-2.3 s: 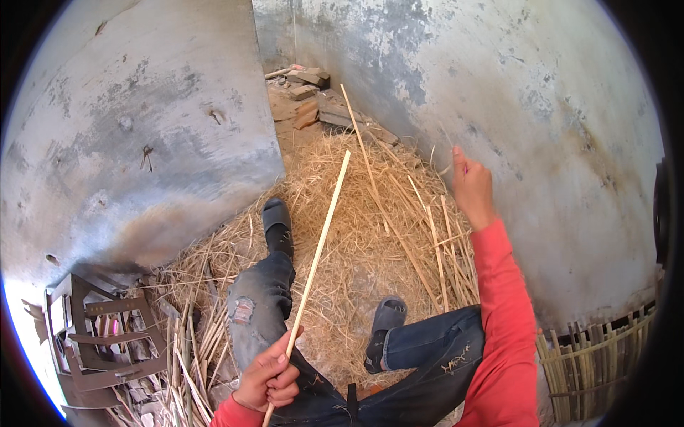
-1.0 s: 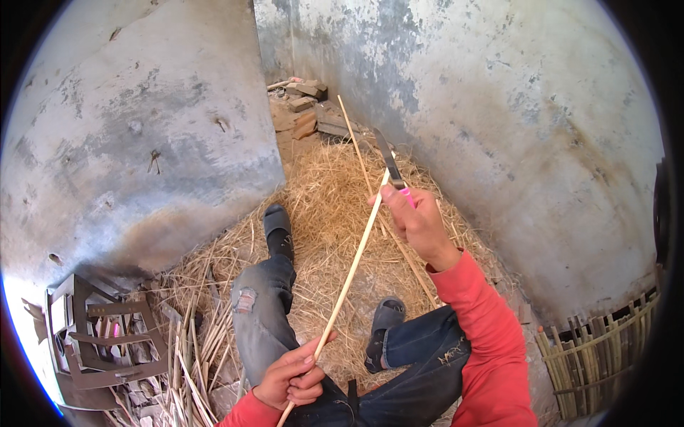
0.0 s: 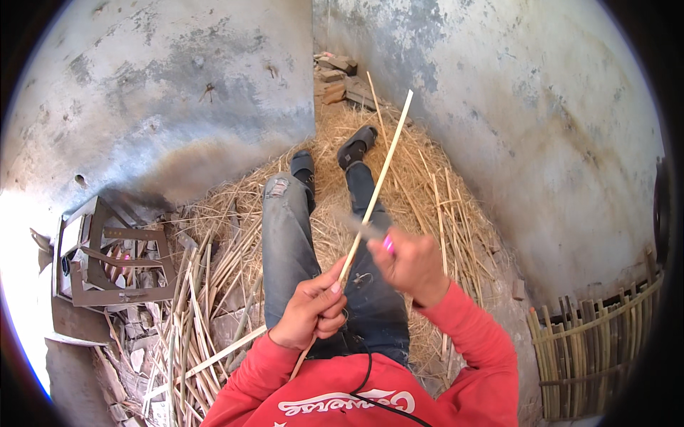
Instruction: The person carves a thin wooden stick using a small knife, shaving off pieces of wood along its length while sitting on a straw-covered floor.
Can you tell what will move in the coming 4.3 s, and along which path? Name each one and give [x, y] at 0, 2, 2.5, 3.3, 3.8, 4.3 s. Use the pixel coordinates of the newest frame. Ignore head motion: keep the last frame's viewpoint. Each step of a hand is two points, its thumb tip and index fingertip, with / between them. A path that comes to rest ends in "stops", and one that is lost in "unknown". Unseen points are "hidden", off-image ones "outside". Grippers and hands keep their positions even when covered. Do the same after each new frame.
thin wooden stick: [360, 233] [388, 267] [373, 251] [359, 259] [361, 255] [356, 264]
small knife with pink handle: [374, 234] [452, 176] [422, 190] [412, 146] [424, 169] [373, 221]
left hand: [338, 285]/[352, 258] [355, 314]/[368, 294] [352, 298]/[360, 272] [340, 296]/[352, 276] [337, 298]/[353, 280] [333, 298]/[349, 281]
right hand: [369, 243]/[395, 251] [446, 170]/[449, 193] [423, 193]/[427, 211] [416, 146]/[424, 162] [410, 169]/[425, 189] [374, 229]/[390, 240]

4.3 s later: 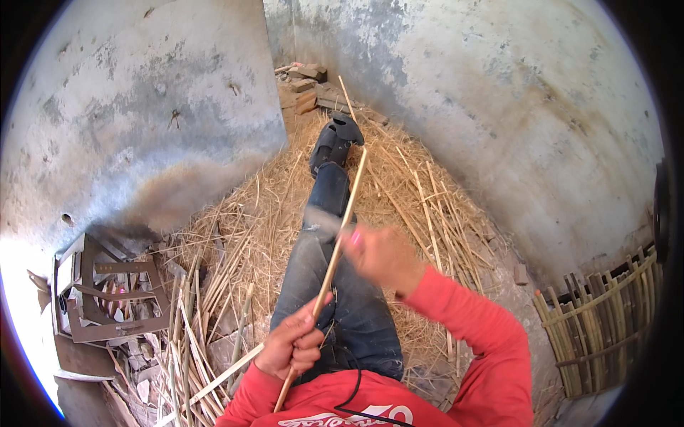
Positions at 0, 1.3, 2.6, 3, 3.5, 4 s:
thin wooden stick: [329, 278] [331, 263] [336, 270] [334, 270] [321, 261] [364, 243]
small knife with pink handle: [342, 230] [416, 135] [382, 151] [375, 167] [318, 277] [409, 131]
left hand: [307, 316]/[325, 296] [298, 328]/[321, 303] [307, 329]/[329, 305] [311, 324]/[327, 301] [301, 309]/[316, 285] [308, 349]/[341, 329]
right hand: [343, 238]/[364, 247] [417, 141]/[425, 173] [392, 151]/[397, 171] [387, 166]/[389, 184] [335, 265]/[342, 272] [399, 135]/[399, 167]

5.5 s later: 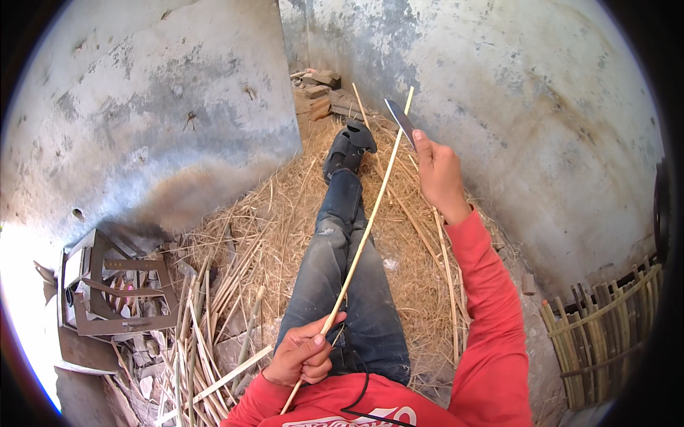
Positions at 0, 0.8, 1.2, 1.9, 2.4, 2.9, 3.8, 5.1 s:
thin wooden stick: [360, 250] [331, 245] [327, 242] [332, 235] [323, 238] [332, 234] [314, 247] [337, 239]
small knife with pink handle: [411, 136] [325, 241] [327, 238] [337, 201] [321, 233] [351, 227] [323, 287] [376, 172]
left hand: [320, 336]/[341, 315] [308, 316]/[324, 295] [304, 313]/[322, 292] [306, 309]/[324, 287] [307, 303]/[319, 279] [316, 305]/[324, 276] [306, 295]/[311, 276] [317, 314]/[327, 286]
right hand: [413, 136]/[410, 164] [339, 231]/[355, 248] [340, 238]/[352, 251] [341, 205]/[352, 223] [327, 235]/[342, 251] [337, 241]/[352, 253] [324, 305]/[337, 308] [385, 172]/[387, 195]

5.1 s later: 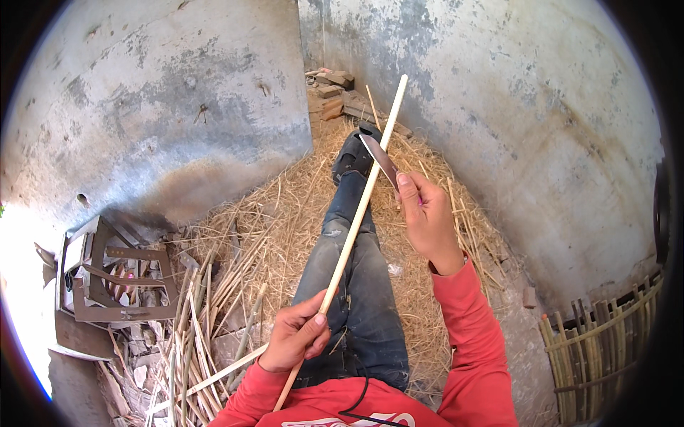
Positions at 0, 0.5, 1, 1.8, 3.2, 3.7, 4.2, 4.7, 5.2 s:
thin wooden stick: [349, 241] [346, 244] [330, 249] [331, 248] [342, 268] [330, 267] [332, 278] [320, 276] [312, 273]
small knife with pink handle: [393, 176] [369, 191] [331, 254] [324, 288] [411, 127] [377, 171] [377, 174] [329, 259] [358, 217]
left hand: [324, 316]/[335, 288] [316, 314]/[334, 290] [307, 312]/[327, 289] [306, 309]/[327, 292] [305, 343]/[327, 331] [314, 317]/[325, 288] [316, 322]/[328, 294] [309, 317]/[317, 286] [301, 316]/[312, 290]
right hand: [403, 177]/[402, 200] [377, 199]/[384, 214] [338, 258]/[358, 268] [330, 300]/[357, 290] [393, 130]/[407, 156] [360, 171]/[375, 190] [374, 181]/[395, 198] [336, 257]/[370, 254] [356, 227]/[384, 231]

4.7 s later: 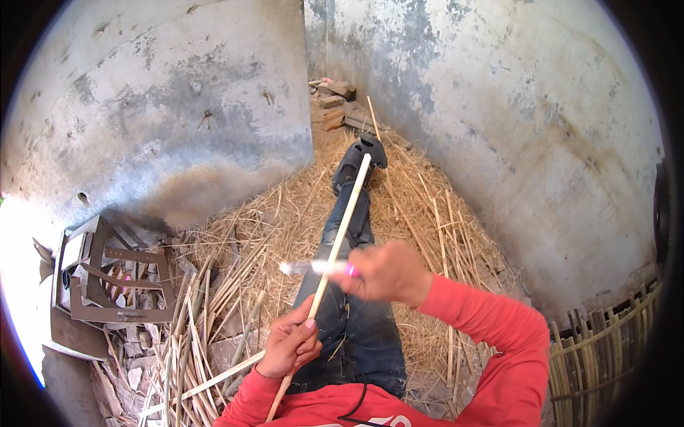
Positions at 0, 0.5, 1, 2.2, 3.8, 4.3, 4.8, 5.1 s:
thin wooden stick: [323, 284] [315, 280] [333, 289] [317, 285] [329, 287] [339, 282] [329, 280] [321, 285]
small knife with pink handle: [332, 267] [361, 227] [337, 290] [348, 252] [368, 212] [369, 210] [369, 199] [352, 223]
left hand: [312, 323]/[319, 293] [303, 322]/[314, 298] [315, 328]/[332, 307] [301, 317]/[318, 296] [316, 322]/[331, 301] [314, 328]/[337, 307] [304, 322]/[331, 303] [306, 322]/[323, 302]
right hand: [339, 266]/[372, 264] [359, 237]/[386, 241] [345, 285]/[370, 281] [346, 263]/[377, 255] [357, 233]/[387, 236] [369, 213]/[393, 224] [363, 206]/[387, 223] [352, 234]/[379, 234]

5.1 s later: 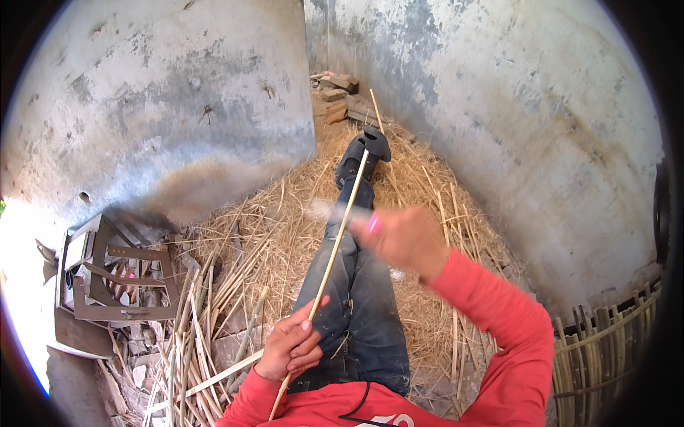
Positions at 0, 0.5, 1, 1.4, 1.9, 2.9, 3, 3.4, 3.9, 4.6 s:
thin wooden stick: [324, 282] [338, 278] [340, 285] [338, 292] [328, 289] [308, 279] [306, 277] [318, 278] [321, 285] [327, 282]
small knife with pink handle: [356, 218] [334, 292] [400, 167] [370, 220] [379, 202] [414, 115] [392, 137] [320, 290] [360, 216] [356, 237]
left hand: [308, 321]/[327, 299] [322, 327]/[330, 298] [326, 329]/[332, 305] [332, 329]/[331, 321] [327, 321]/[322, 315] [306, 319]/[299, 314] [305, 314]/[297, 309] [311, 311]/[313, 294] [319, 320]/[317, 304] [322, 326]/[323, 312]
right hand: [356, 229]/[385, 230] [336, 305]/[370, 291] [399, 177]/[419, 199] [371, 229]/[390, 235] [375, 210]/[405, 213] [410, 117]/[427, 137] [389, 137]/[407, 154] [324, 298]/[355, 285] [361, 225]/[386, 229] [355, 253]/[378, 246]

